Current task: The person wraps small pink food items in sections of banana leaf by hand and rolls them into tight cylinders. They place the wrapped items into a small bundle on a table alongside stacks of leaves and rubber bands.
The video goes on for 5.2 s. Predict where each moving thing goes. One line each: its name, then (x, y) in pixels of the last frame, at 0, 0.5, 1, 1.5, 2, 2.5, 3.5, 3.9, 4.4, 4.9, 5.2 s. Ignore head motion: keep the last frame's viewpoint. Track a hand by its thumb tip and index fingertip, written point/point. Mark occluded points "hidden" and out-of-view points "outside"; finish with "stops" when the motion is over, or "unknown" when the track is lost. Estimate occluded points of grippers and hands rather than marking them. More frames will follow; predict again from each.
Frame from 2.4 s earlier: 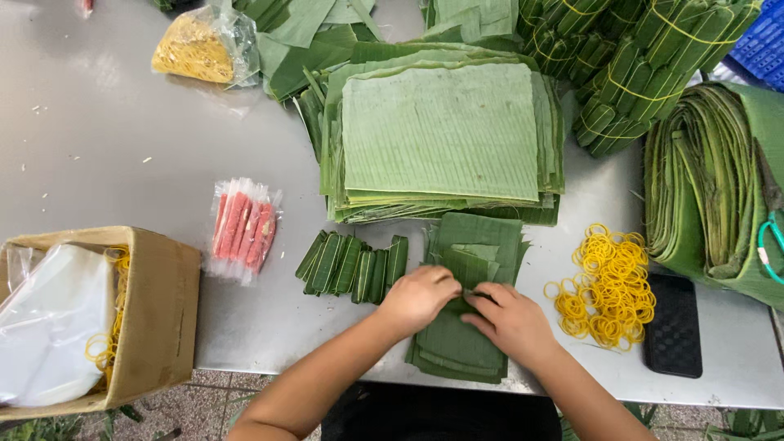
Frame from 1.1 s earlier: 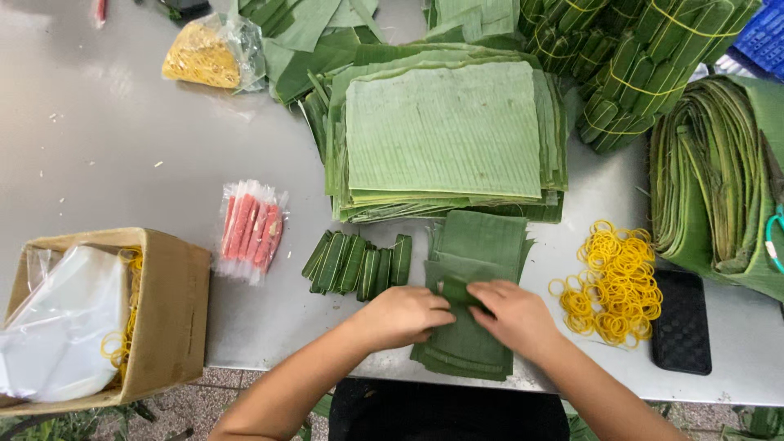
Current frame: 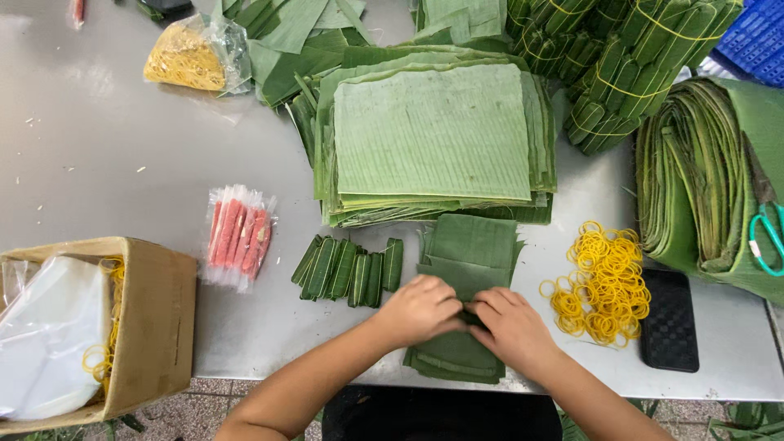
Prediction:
banana-leaf wrapped roll: (468, 311) (464, 291) (464, 272) (456, 276) (467, 305) (465, 324) (482, 326) (481, 326) (478, 309) (440, 287) (410, 273)
yellow rubber band: hidden hidden hidden hidden hidden hidden hidden (550, 294) (481, 302) (443, 296) (429, 306)
left hand: (459, 328)/(455, 308) (458, 300)/(457, 284) (457, 292)/(456, 262) (467, 294)/(467, 262) (467, 320)/(471, 266) (465, 335)/(472, 284) (464, 358)/(495, 294) (484, 368)/(485, 292) (469, 353)/(481, 276) (432, 329)/(430, 252) (402, 284)/(423, 254)
right hand: (472, 331)/(472, 308) (470, 315)/(467, 293) (480, 298)/(468, 272) (477, 300)/(482, 263) (472, 345)/(474, 286) (468, 345)/(462, 306) (504, 307)/(490, 300) (529, 295)/(532, 287) (496, 308)/(495, 302) (458, 338)/(467, 335) (453, 357)/(449, 340)

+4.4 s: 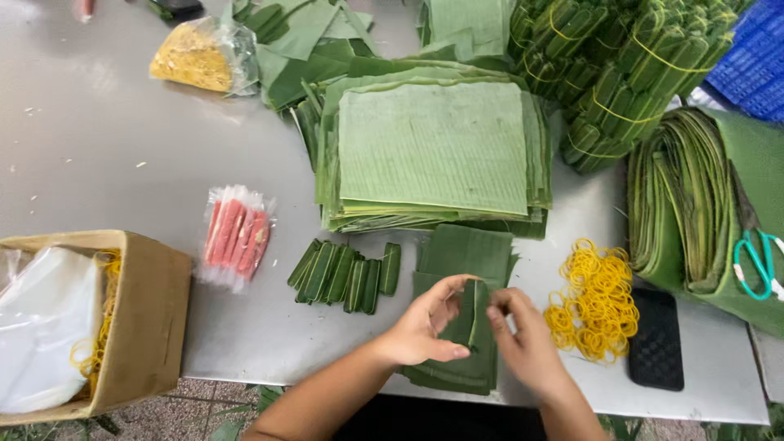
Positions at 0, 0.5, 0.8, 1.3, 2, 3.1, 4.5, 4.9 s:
banana-leaf wrapped roll: (473, 315) (437, 291) (409, 277) (443, 306) (376, 325) hidden hidden hidden
bundle of leaf-wrapped rolls: (344, 274) (344, 274) (344, 274) (344, 274) (344, 274) (405, 286) (447, 300) (450, 303)
yellow rubber band: (475, 309) (439, 302) (426, 310) (447, 310) hidden hidden hidden hidden
left hand: (465, 357)/(477, 282) (430, 332)/(429, 257) (401, 287)/(421, 258) (453, 347)/(431, 267) (379, 370)/(382, 287) (417, 352)/(350, 242) (458, 353)/(423, 258) (458, 355)/(425, 255)
right hand: (491, 315)/(489, 309) (452, 343)/(461, 340) (448, 361)/(444, 344) (462, 330)/(440, 301) (431, 294)/(419, 287) (415, 346)/(422, 227) (459, 351)/(456, 256) (462, 353)/(456, 260)

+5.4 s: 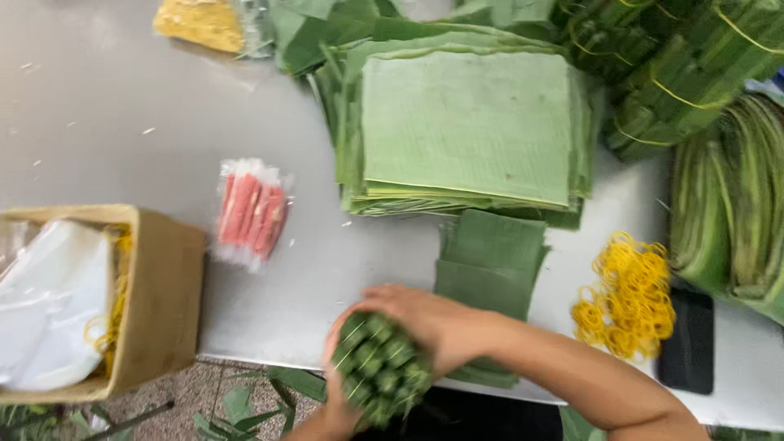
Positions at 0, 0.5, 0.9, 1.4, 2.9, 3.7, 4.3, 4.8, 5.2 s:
bundle of leaf-wrapped rolls: (380, 365) (316, 395) (307, 388) (305, 382) (300, 388) (352, 326) (407, 337) (671, 223) (691, 171)
yellow rubber band: hidden hidden hidden (677, 315) (314, 403) hidden hidden hidden hidden
left hand: (346, 337)/(366, 312) (345, 391)/(269, 385) (344, 396)/(266, 380) (341, 395)/(264, 372) (343, 389)/(261, 384) (382, 351)/(320, 315) (409, 365)/(400, 295) (479, 341)/(471, 282) (442, 323)/(440, 294)
right hand: (421, 387)/(369, 301) (377, 384)/(329, 331) (640, 303)/(656, 307) (666, 312)/(679, 309) (304, 328)/(301, 328) (401, 293)/(372, 278) (407, 377)/(394, 306) (658, 234)/(710, 202) (643, 204)/(722, 162)

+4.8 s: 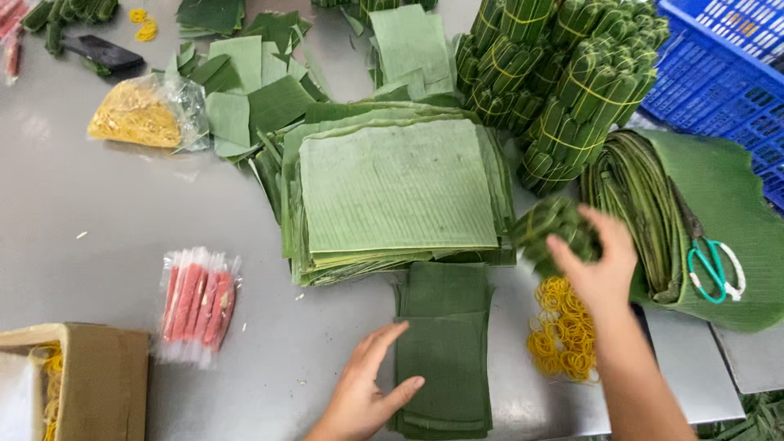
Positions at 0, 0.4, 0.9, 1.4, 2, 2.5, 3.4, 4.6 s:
bundle of leaf-wrapped rolls: (554, 235) (563, 185) (553, 160) (559, 137) (553, 119) (542, 147) stops
large banana leaf sheet: (398, 187) (398, 187) (398, 187) (398, 187) (398, 187) (403, 181) (442, 207) (408, 219)
left hand: (421, 382)/(403, 325) (390, 370)/(383, 341) (387, 369)/(383, 343) (383, 373)/(378, 345) (386, 374)/(381, 347) (385, 332)/(393, 317) (371, 278)/(392, 260) (370, 265)/(381, 254)
right hand: (550, 244)/(579, 212) (539, 219)/(583, 176) (521, 193)/(573, 149) (524, 170)/(576, 125) (524, 136)/(557, 99) (425, 242)/(425, 234) (509, 245)/(486, 226) (432, 277)/(424, 276)

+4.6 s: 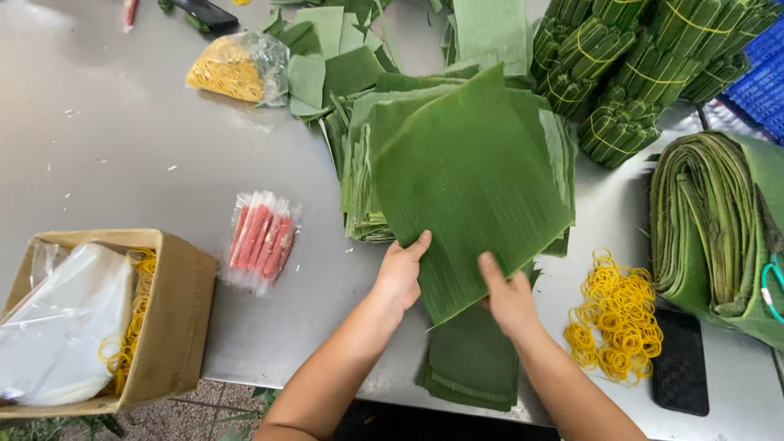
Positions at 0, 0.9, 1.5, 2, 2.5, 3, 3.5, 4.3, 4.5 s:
large banana leaf sheet: (472, 190) (508, 155) stops
torn pale banana leaf piece: hidden (446, 346) (483, 308) (494, 296) (486, 286) (489, 312) (454, 323) (485, 299) (491, 304)
long narrow banana leaf strip: hidden hidden (406, 329) (400, 258) (414, 271) stops
left hand: (426, 232)/(436, 226) (428, 291)/(452, 297) (393, 310)/(416, 303) (397, 256)/(382, 223) (464, 291)/(472, 288) (479, 330)/(485, 335) (445, 303)/(464, 303) (434, 312)/(434, 300) (465, 331)/(469, 310)
right hand: (484, 253)/(475, 253) (470, 363)/(441, 324) (508, 292)/(510, 278) (521, 275)/(519, 257) (508, 287)/(504, 264) (489, 319)/(491, 295) (474, 336)/(471, 322) (494, 292)/(488, 275) (507, 271)/(502, 261)

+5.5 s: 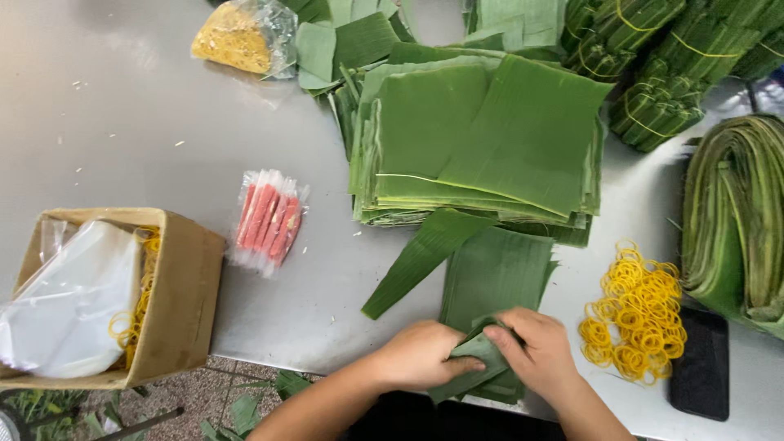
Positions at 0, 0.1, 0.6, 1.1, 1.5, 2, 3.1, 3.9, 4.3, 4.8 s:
torn pale banana leaf piece: (475, 360) (472, 331) (495, 291) (501, 294) (501, 294) (501, 294) (501, 294) (501, 294) (503, 299) (499, 290)
pink food stick in clear plastic: hidden hidden (297, 208) (299, 211) (294, 210) (519, 317) (483, 312) (495, 327) (502, 322) hidden
left hand: (483, 368)/(466, 355) (460, 344)/(449, 330) (298, 218)/(286, 217) (300, 221)/(289, 218) (297, 210)/(292, 204) (514, 331)/(511, 311) (488, 363)/(505, 352) (473, 314)/(461, 315) (485, 348)/(489, 321) (492, 329)/(492, 310)
right hand: (490, 335)/(492, 328) (487, 338)/(482, 321) (483, 336)/(469, 315) (484, 342)/(468, 321) (481, 344)/(469, 322) (494, 358)/(496, 345) (506, 329)/(506, 306) (519, 341)/(523, 352) (506, 361)/(511, 327) (507, 335)/(511, 314)

